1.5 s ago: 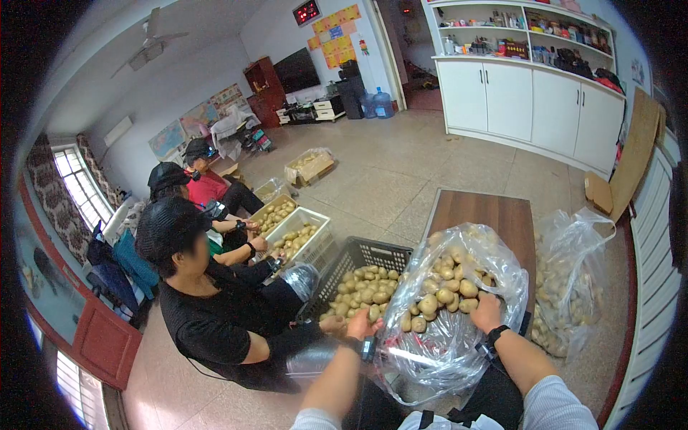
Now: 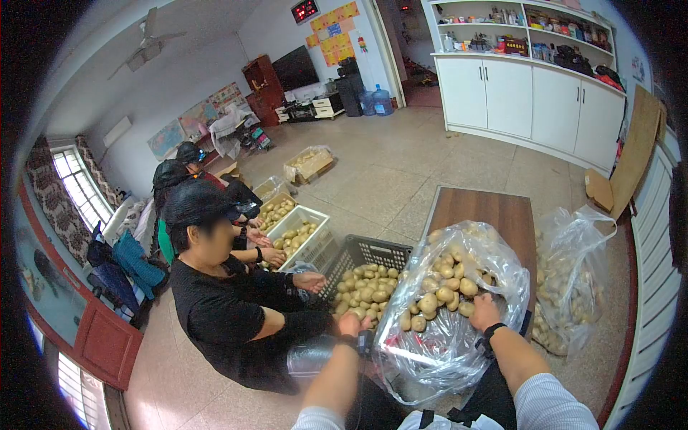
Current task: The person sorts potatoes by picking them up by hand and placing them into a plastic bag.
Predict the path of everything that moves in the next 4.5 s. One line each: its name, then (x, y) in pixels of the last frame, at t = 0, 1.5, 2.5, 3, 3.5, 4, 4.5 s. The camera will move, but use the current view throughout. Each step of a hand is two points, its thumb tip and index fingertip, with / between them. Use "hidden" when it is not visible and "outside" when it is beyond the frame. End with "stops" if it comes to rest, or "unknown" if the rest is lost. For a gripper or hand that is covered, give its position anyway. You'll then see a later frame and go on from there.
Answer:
yellow potato: hidden hidden (417, 332) (407, 337) (385, 317) hidden hidden
left hand: (367, 317)/(357, 322) (375, 314)/(373, 310) (398, 318)/(399, 319) (410, 323)/(416, 328) (386, 314)/(386, 312) (359, 309)/(365, 311) (365, 317)/(358, 319)
right hand: (476, 313)/(478, 302) (454, 323)/(462, 317) (414, 336)/(421, 338) (404, 338)/(412, 339) (423, 337)/(427, 324) (428, 343)/(423, 326) (420, 336)/(414, 326)

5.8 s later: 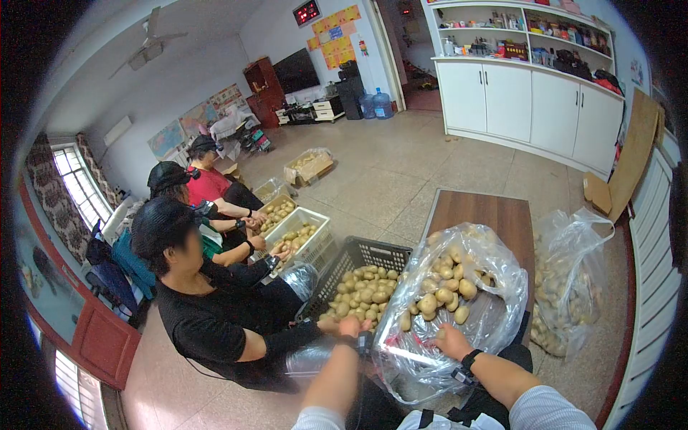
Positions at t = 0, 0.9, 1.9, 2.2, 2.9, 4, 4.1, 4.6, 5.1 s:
round yellow potato: hidden (432, 334) (403, 336) (402, 331) hidden hidden hidden hidden hidden
left hand: (370, 322)/(355, 326) (366, 311)/(367, 311) (406, 323)/(409, 329) (402, 319)/(406, 327) (365, 311)/(366, 315) (398, 332)/(385, 333) (410, 346)/(398, 336) (429, 347)/(427, 352) (429, 352)/(425, 357)
right hand: (435, 341)/(442, 329) (427, 342)/(434, 328) (404, 333)/(405, 331) (406, 332)/(404, 325) (418, 344)/(421, 344) (440, 354)/(441, 349) (440, 356)/(440, 350) (432, 367)/(428, 358) (453, 350)/(456, 351)

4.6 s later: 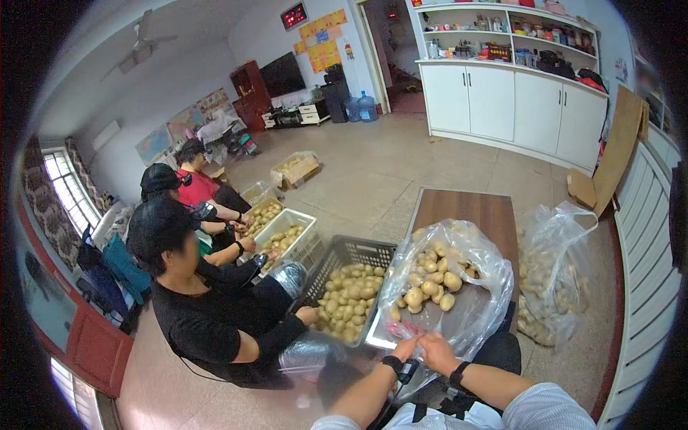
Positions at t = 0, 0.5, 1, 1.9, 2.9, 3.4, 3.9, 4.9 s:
clear plastic bag of potatoes: (445, 298) (443, 299) (443, 301) (436, 312) stops
oblong yellow potato: hidden hidden hidden hidden hidden hidden (405, 313) (418, 317)
left hand: (420, 335)/(418, 341) (420, 339)/(416, 345) (415, 349)/(413, 348) (411, 369)/(409, 370) (407, 352)/(401, 353) (371, 304)/(373, 305) (364, 304)/(366, 306) (370, 304)/(372, 306)
right hand: (424, 351)/(419, 343) (443, 334)/(446, 336) (425, 343)/(425, 351) (420, 377)/(424, 378) (425, 357)/(432, 355) (427, 336)/(427, 323) (413, 326)/(403, 315) (417, 326)/(417, 308)

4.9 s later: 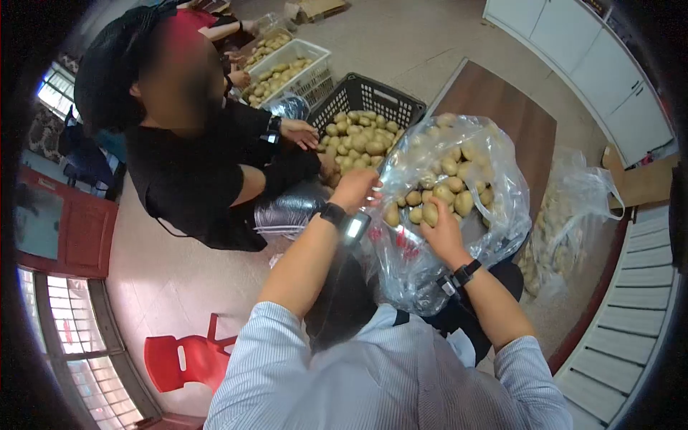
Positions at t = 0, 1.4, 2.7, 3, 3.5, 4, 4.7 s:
oblong yellow potato: (430, 213) (358, 167) hidden hidden hidden hidden hidden
plump yellow potato: hidden (444, 196) (451, 194) (449, 199) (434, 200) (406, 189) (357, 166)
left hand: (376, 175)/(377, 178) (352, 160)/(360, 162) (393, 170)/(394, 172) (410, 181)/(410, 184) (421, 188)/(418, 193) (406, 175)/(407, 178) (351, 158)/(358, 156)
right hand: (426, 223)/(432, 200) (448, 214)/(453, 194) (448, 204)/(451, 188) (451, 200)/(448, 190) (443, 202)/(437, 191) (443, 207)/(443, 199) (460, 210)/(468, 191)

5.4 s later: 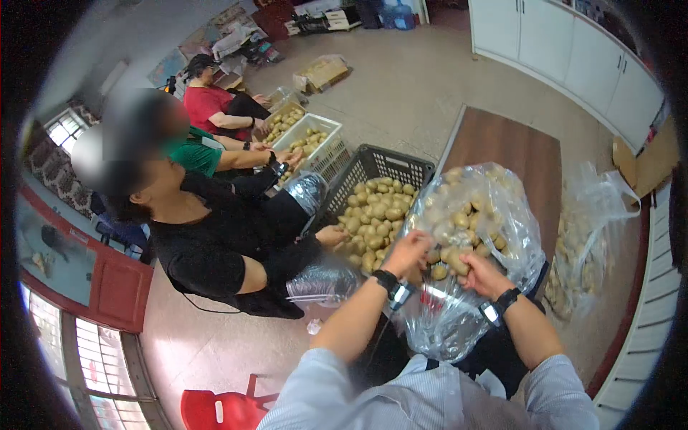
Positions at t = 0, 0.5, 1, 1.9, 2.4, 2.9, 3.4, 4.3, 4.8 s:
long yellow potato: (459, 262) (441, 276) (409, 239) hidden hidden hidden hidden hidden hidden
yellow potato: hidden hidden hidden (475, 266) (463, 273) (451, 263) (440, 272) hidden hidden
left hand: (430, 240)/(428, 236) (449, 260)/(454, 263) (416, 234)/(414, 228) (378, 240)/(377, 237) (384, 229)/(384, 228) (439, 252)/(436, 251) (445, 260)/(445, 264) (383, 243)/(374, 242) (380, 246)/(372, 246)
right hand: (462, 257)/(453, 257) (453, 261)/(447, 276) (464, 273)/(467, 265) (468, 281)/(474, 270) (460, 280)/(471, 270) (450, 270)/(448, 263) (447, 268)/(444, 262) (484, 250)/(497, 242) (492, 242)/(498, 246)

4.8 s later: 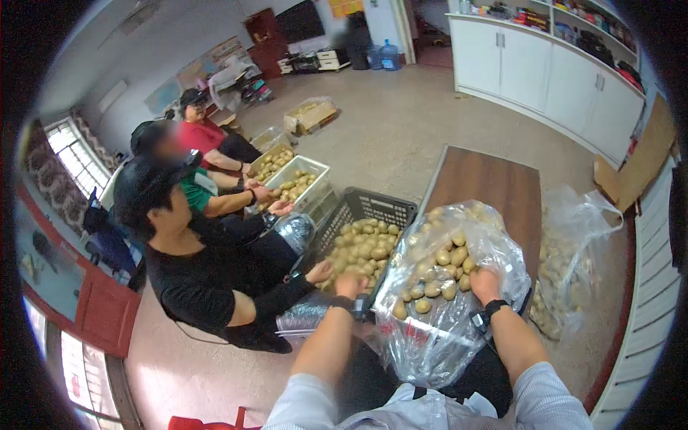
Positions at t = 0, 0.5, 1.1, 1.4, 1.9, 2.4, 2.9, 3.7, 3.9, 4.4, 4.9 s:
clear plastic bag of potatoes: (449, 288) (435, 293) (454, 290) (454, 290) (452, 289) (453, 289) (451, 289) (448, 289) stops
left hand: (366, 283)/(359, 283) (383, 268)/(387, 271) (403, 278)/(405, 280) (395, 274)/(395, 271) (391, 274)/(390, 269) (397, 283)/(399, 280) (396, 277)/(391, 273) (383, 272)/(381, 267) (384, 273)/(384, 270) (379, 268)/(377, 264) (401, 281)/(399, 284)
right hand: (473, 274)/(480, 277) (469, 271)/(477, 269) (466, 270)/(473, 277) (468, 269)/(474, 266) (437, 282)/(443, 267) (408, 276)/(411, 273) (408, 273)/(409, 259) (474, 259)/(479, 257) (448, 283)/(447, 275) (397, 314)/(392, 298) (396, 316)/(392, 307)

